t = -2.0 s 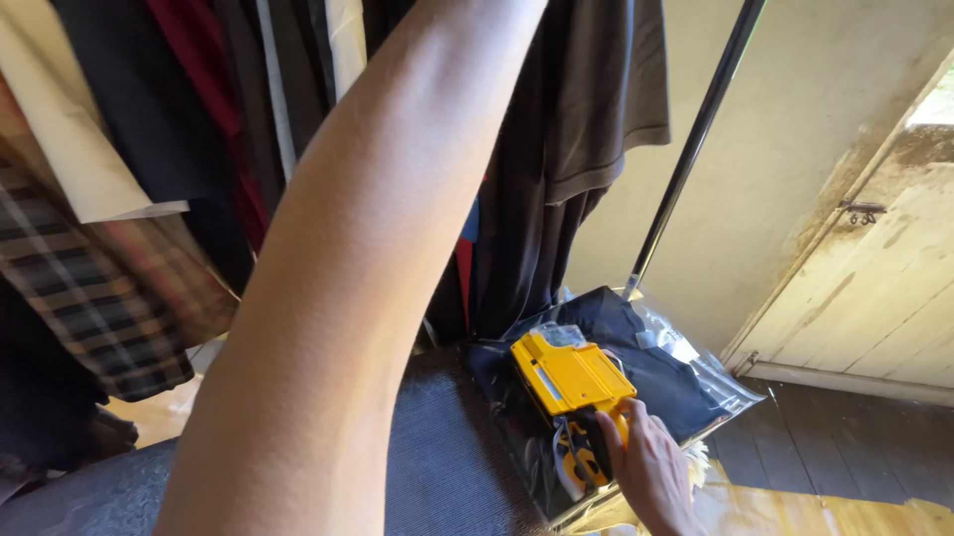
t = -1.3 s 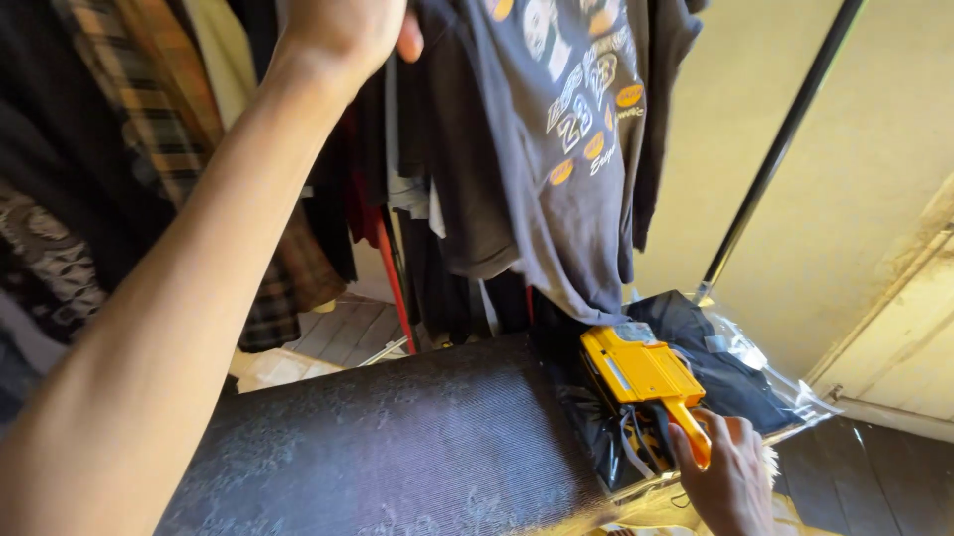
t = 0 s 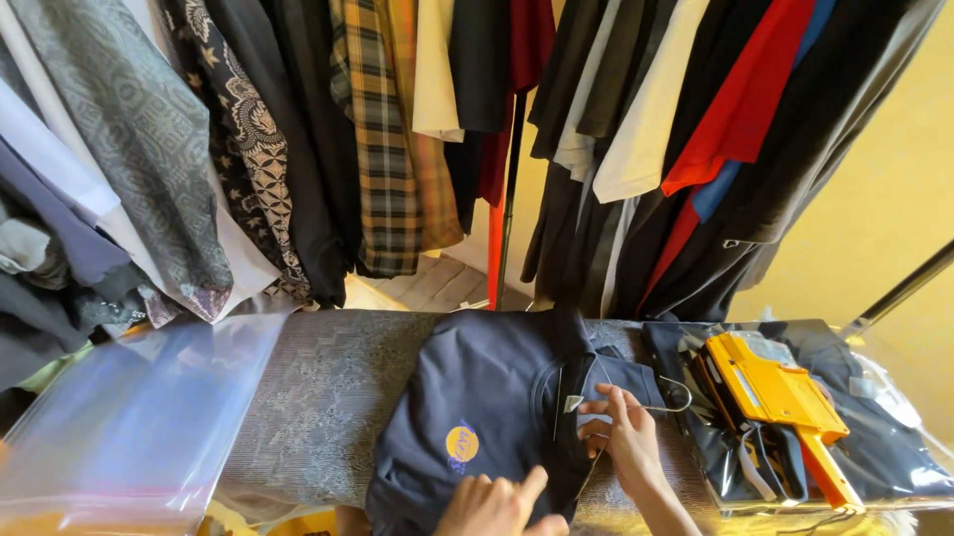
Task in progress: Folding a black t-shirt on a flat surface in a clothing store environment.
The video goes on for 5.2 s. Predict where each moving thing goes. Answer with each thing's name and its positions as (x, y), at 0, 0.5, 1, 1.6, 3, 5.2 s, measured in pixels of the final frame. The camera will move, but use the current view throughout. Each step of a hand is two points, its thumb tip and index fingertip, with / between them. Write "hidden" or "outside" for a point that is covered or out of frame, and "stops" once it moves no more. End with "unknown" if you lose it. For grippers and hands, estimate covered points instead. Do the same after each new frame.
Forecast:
black t-shirt with basketball print: (492, 409) (515, 418) (510, 421) (512, 420) (516, 423) (533, 428)
wire clothes hanger: (604, 396) (529, 433) (546, 421) (548, 423) (489, 387) hidden
left hand: (559, 524)/(532, 482) (482, 415)/(482, 402) (467, 411)/(466, 398) (465, 415)/(464, 403) (456, 395)/(463, 415) (520, 463)/(517, 434)
right hand: (616, 387)/(599, 386) (535, 442)/(518, 452) (554, 427)/(548, 433) (553, 427)/(548, 435) (530, 452)/(514, 446) outside

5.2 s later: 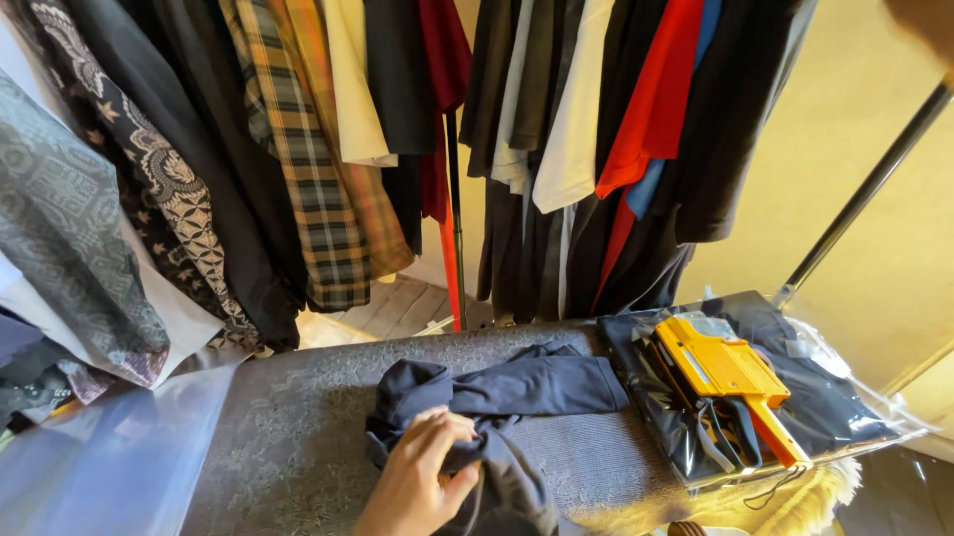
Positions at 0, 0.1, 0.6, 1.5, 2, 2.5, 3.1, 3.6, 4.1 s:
black t-shirt with basketball print: (484, 432) (483, 439) (463, 438) (400, 440) (347, 463) (316, 459) (384, 461) (357, 437) (515, 503)
left hand: (477, 468)/(469, 440) (472, 460)/(461, 432) (393, 420)/(378, 402) (344, 452)/(327, 437) unknown
right hand: (823, 237)/(822, 114) (661, 349)/(669, 226) (503, 461)/(505, 438) (444, 491)/(454, 439) (529, 398)/(524, 380) (562, 375)/(548, 369) (574, 396)/(587, 406) (611, 345)/(606, 347) (792, 232)/(782, 233)

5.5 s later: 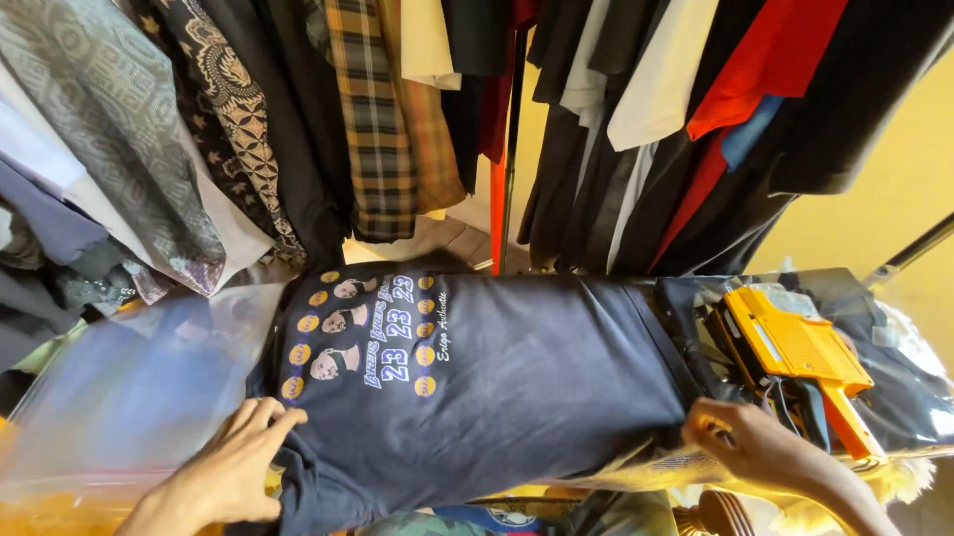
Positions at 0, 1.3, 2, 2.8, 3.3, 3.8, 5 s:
black t-shirt with basketball print: (484, 390) (483, 375) (478, 382) (467, 367) (461, 372) (462, 372) (475, 380)
left hand: (272, 489)/(295, 421) (302, 240)/(313, 256) (285, 281)/(256, 285) (283, 318)/(269, 322) (239, 346)/(205, 340) (242, 380)/(220, 397) (287, 256)/(273, 262)
right hand: (691, 422)/(692, 421) (621, 250)/(627, 260) (614, 268)/(641, 261) (651, 366)/(675, 341) (666, 386)/(694, 362) (663, 405)/(688, 374) (603, 263)/(608, 257)

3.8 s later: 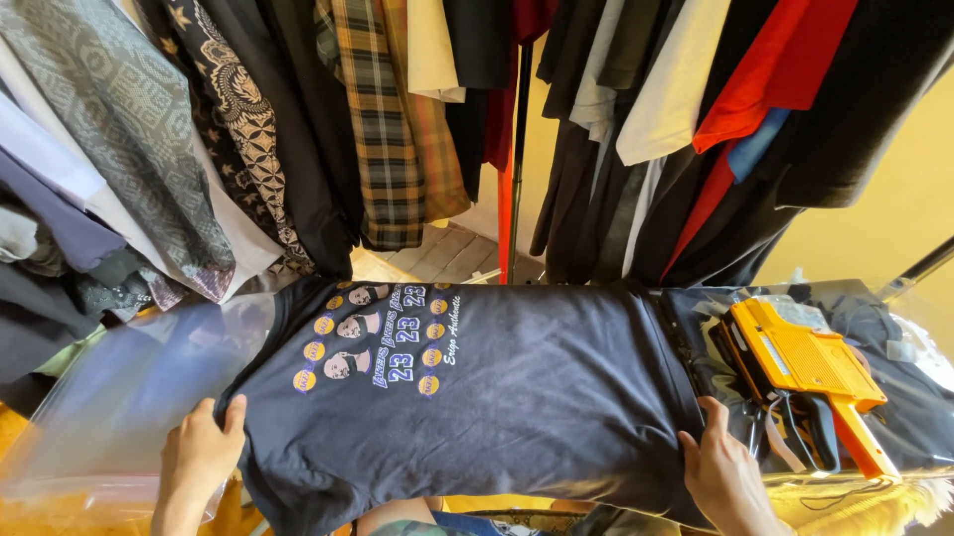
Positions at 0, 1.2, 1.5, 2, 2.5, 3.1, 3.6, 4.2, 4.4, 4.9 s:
left hand: (242, 400)/(220, 417) (291, 269)/(277, 275) (282, 270)/(269, 266) (269, 312)/(240, 323) (249, 344)/(210, 351) (332, 349)/(307, 332) (365, 360)/(332, 314) (390, 417)/(357, 363) (346, 416)/(292, 380) (319, 399)/(261, 370)
right hand: (684, 431)/(710, 398) (616, 276)/(622, 269) (627, 281)/(629, 256) (556, 301)/(559, 288) (455, 366)/(461, 329) (425, 382)/(430, 342) (566, 324)/(585, 291) (611, 409)/(624, 360) (633, 445)/(646, 390) (640, 497)/(640, 428)

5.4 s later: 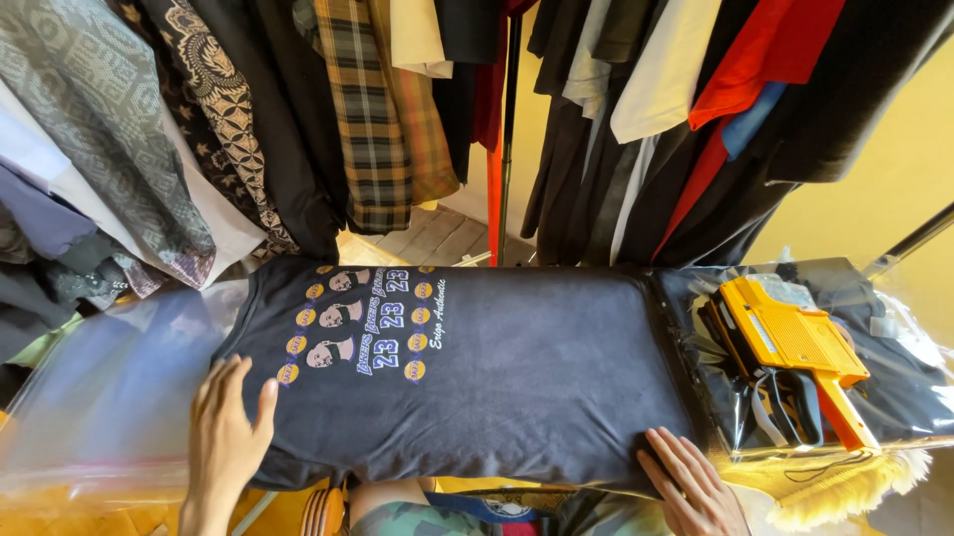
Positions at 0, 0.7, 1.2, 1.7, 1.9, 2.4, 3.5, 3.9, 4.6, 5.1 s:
black t-shirt with basketball print: (459, 372) (452, 374) (455, 376) (456, 382) (452, 360) (450, 340) stops
left hand: (276, 387)/(241, 365) (292, 486)/(287, 489) unknown
right hand: (663, 486)/(644, 446) (676, 479)/(681, 460) (712, 467)/(707, 447) (714, 445)/(713, 427) (700, 389)/(706, 389) (658, 348)/(679, 341) (664, 361)/(683, 347) (586, 373)/(585, 351) (579, 362)/(600, 332) (538, 410)/(552, 356)

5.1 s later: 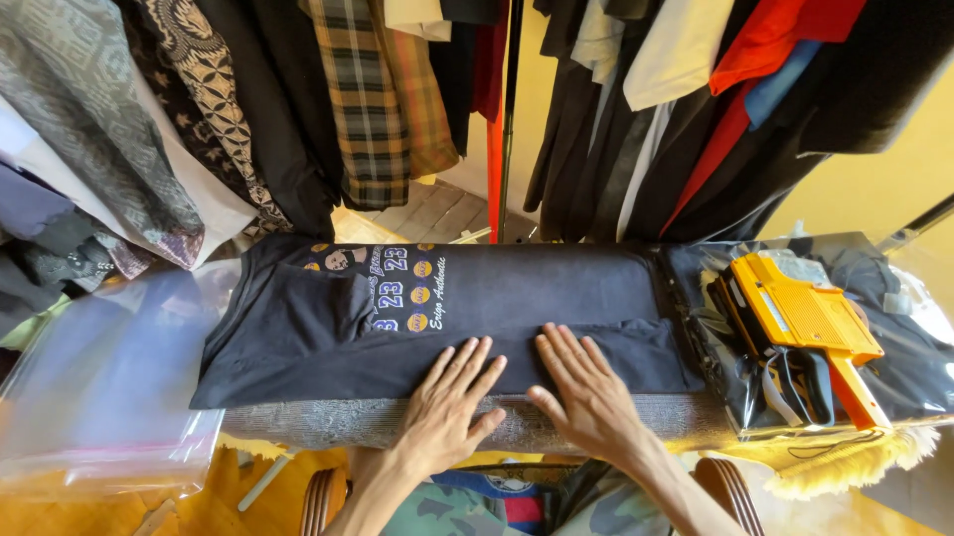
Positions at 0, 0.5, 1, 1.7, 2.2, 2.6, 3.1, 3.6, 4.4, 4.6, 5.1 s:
left hand: (502, 411)/(497, 356) (386, 422)/(357, 364) (277, 387)/(231, 359) (211, 377)/(204, 382) (212, 349)/(199, 366) (273, 301)/(252, 317) (268, 288)/(250, 301) (285, 260)/(272, 272) (265, 282)/(260, 272) (235, 323)/(235, 310) (288, 353)/(274, 318)
right hand: (535, 390)/(548, 335) (611, 367)/(639, 320) (545, 352)/(574, 311) (353, 294)/(368, 290) (359, 277)/(377, 268) (347, 278)/(383, 295) (360, 274)/(393, 284) (325, 327)/(339, 281) (348, 295)/(354, 280) (333, 331)/(338, 320) (306, 346)/(306, 319)

